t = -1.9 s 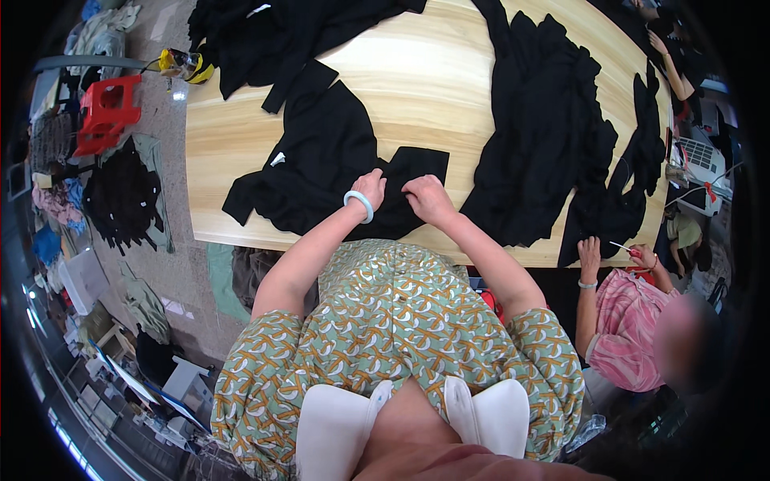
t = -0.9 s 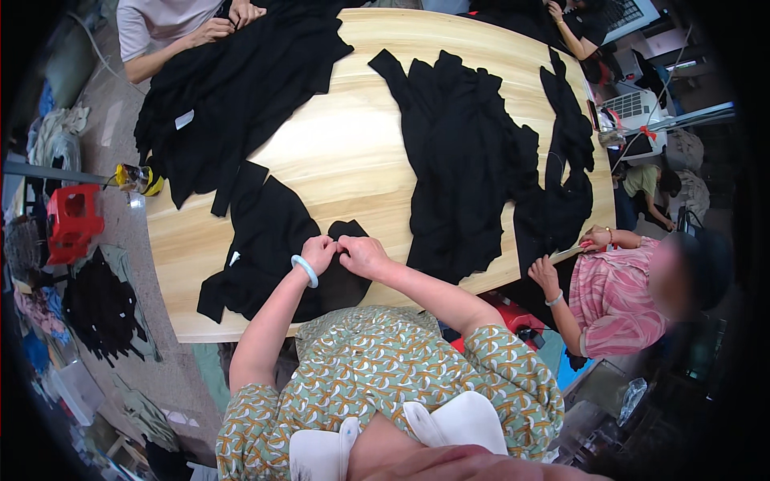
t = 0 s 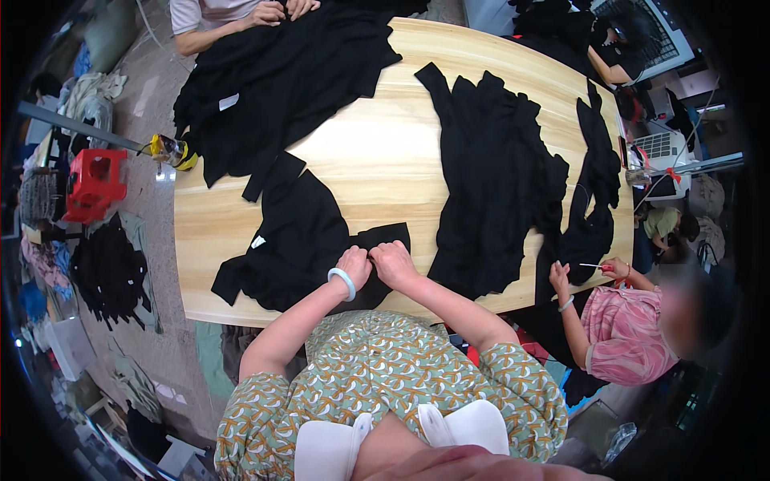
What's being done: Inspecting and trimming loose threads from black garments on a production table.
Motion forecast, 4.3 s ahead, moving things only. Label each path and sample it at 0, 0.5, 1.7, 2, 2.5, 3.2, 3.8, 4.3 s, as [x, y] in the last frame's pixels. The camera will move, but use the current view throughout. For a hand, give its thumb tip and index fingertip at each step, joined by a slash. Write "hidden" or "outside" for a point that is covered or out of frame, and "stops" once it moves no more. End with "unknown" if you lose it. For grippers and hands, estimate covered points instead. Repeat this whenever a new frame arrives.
black garment with white label: [303, 243] [304, 242] [318, 247] [352, 268] hidden hidden hidden hidden
stack of black garments: [492, 183] [492, 183] [492, 183] [492, 183] [487, 185] [406, 207] [322, 237] [322, 237]
left hand: [367, 261]/[364, 260] [363, 256]/[362, 256] [313, 274]/[299, 253] [305, 267]/[297, 255] [309, 273]/[303, 264] [351, 258]/[348, 241] [322, 275]/[313, 244] [342, 239]/[320, 204]
right hand: [374, 260]/[376, 259] [377, 256]/[377, 256] [357, 283]/[340, 251] [400, 244]/[402, 237] [501, 110]/[533, 113] [436, 259]/[425, 240] [359, 225]/[350, 212] [422, 211]/[420, 203]

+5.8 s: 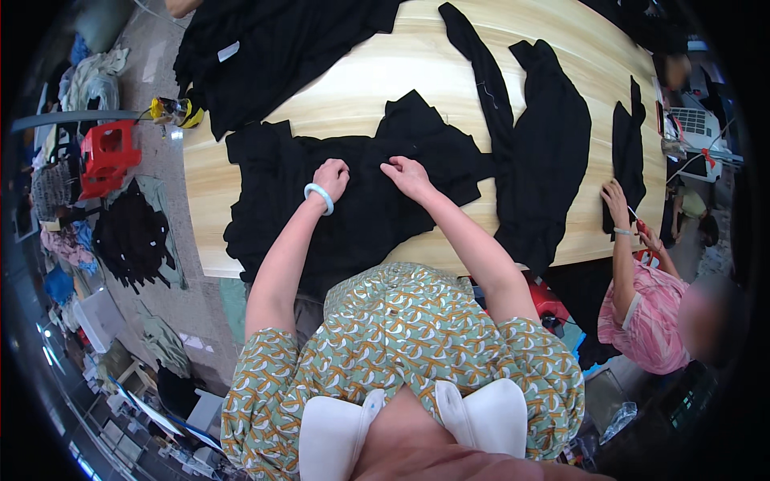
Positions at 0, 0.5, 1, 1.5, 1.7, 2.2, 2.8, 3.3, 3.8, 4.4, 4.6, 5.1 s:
black buttoned garment: [367, 202] [351, 206] [374, 195] [374, 189] [374, 189] [374, 187] [376, 187] [367, 193] [360, 200] stops
left hand: [342, 172]/[343, 169] [311, 223]/[312, 224] [378, 206]/[368, 203] [368, 208]/[366, 205] [367, 207]/[364, 205] [365, 205]/[362, 207] [364, 203]/[360, 205] [364, 211]/[364, 209] [367, 219]/[368, 214] [392, 195]/[380, 188] stops
right hand: [386, 166]/[390, 162] [391, 199]/[389, 194] [379, 231]/[381, 224] [379, 224]/[376, 221] [379, 221]/[376, 218] [380, 216]/[377, 212] [379, 212]/[379, 210] [376, 216]/[376, 215] [379, 215]/[380, 208] [405, 221]/[402, 217] [405, 211]/[401, 207] [399, 208]/[398, 201]

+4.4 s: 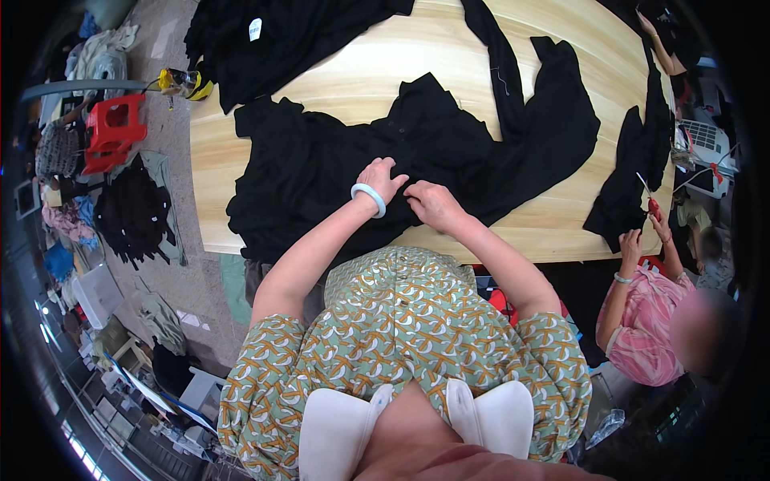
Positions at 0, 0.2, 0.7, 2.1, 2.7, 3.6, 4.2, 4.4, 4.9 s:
left hand: [401, 175]/[389, 168] [400, 173]/[392, 167] [397, 172]/[393, 172] [381, 187]/[383, 182] [360, 210]/[356, 206] [393, 182]/[380, 176] [380, 164]/[372, 168] [381, 171]/[377, 169] [388, 172]/[384, 170]
right hand: [412, 201]/[409, 197] [413, 192]/[410, 187] [408, 187]/[407, 181] [399, 187]/[397, 180] [401, 213]/[403, 202] [401, 193]/[401, 187] [400, 183]/[398, 177] stops

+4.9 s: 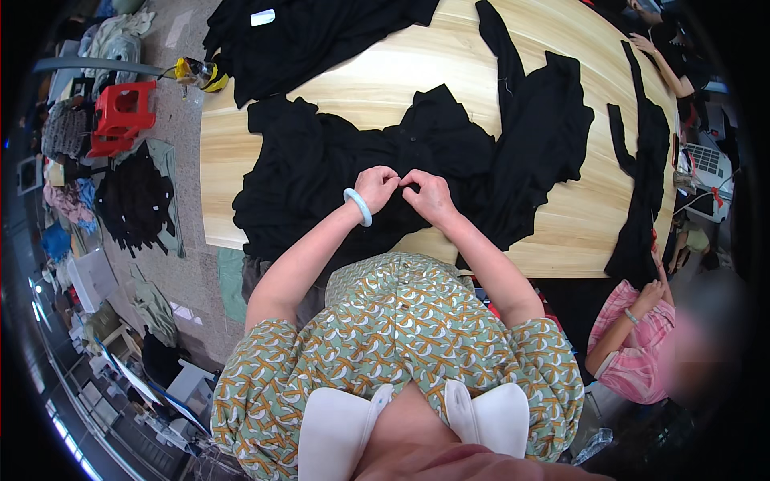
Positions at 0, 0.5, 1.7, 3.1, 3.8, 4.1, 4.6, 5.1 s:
left hand: [396, 179]/[393, 176] [400, 184]/[395, 184] [397, 204]/[400, 190] [348, 172]/[355, 179] [392, 147]/[389, 149] [412, 183]/[395, 193] [412, 209]/[405, 208] [403, 195]/[399, 195]
right hand: [409, 190]/[407, 183] [410, 189]/[408, 184] [412, 218]/[406, 213] unknown

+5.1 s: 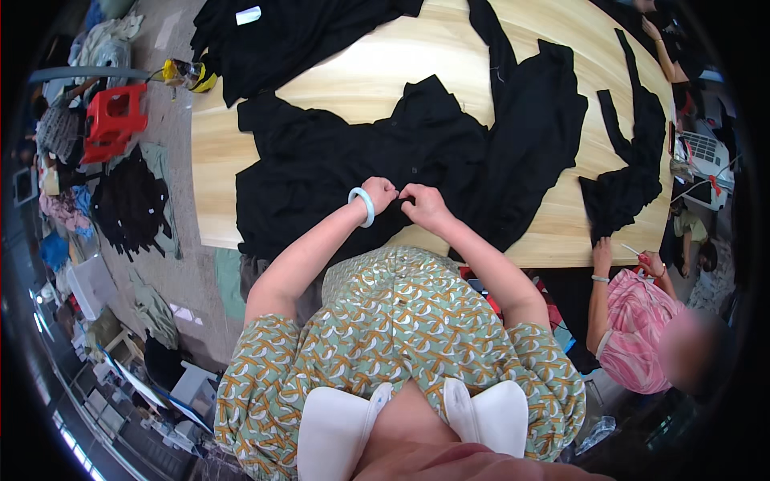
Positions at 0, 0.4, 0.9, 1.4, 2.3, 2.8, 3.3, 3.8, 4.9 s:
left hand: [394, 192]/[390, 192] [386, 189]/[381, 192] [382, 188]/[383, 186] [366, 198]/[369, 195] [395, 185]/[388, 189] [397, 185]/[394, 189] [393, 190]/[392, 186] [377, 193]/[380, 190] [393, 187]/[389, 196]
right hand: [406, 204]/[404, 198] [396, 198]/[393, 192] [394, 192]/[395, 192] [382, 196]/[383, 190] [410, 199]/[405, 195] [408, 191]/[408, 187] [405, 191]/[404, 187] [393, 196]/[392, 189] [410, 203]/[412, 199]

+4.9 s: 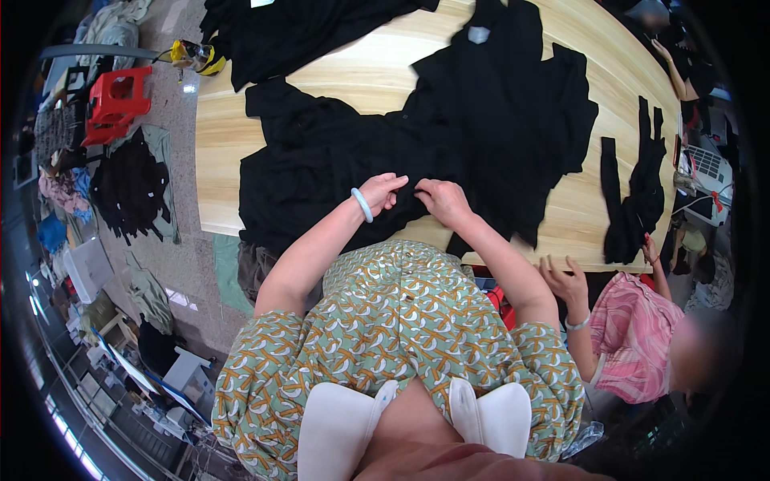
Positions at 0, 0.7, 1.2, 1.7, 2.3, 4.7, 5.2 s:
stack of black garments: [349, 164] [349, 164] [349, 164] [349, 164] [349, 164] [349, 164] [332, 172]
left hand: [404, 176]/[399, 185] [391, 167]/[400, 182] [403, 167]/[397, 166] [405, 169]/[404, 172] [407, 184]/[405, 182] [328, 158]/[335, 168] [372, 168]/[371, 153]
right hand: [420, 194]/[422, 190] [423, 183]/[420, 178] [415, 187]/[413, 179] [414, 178]/[416, 171] [418, 185]/[419, 183] unknown

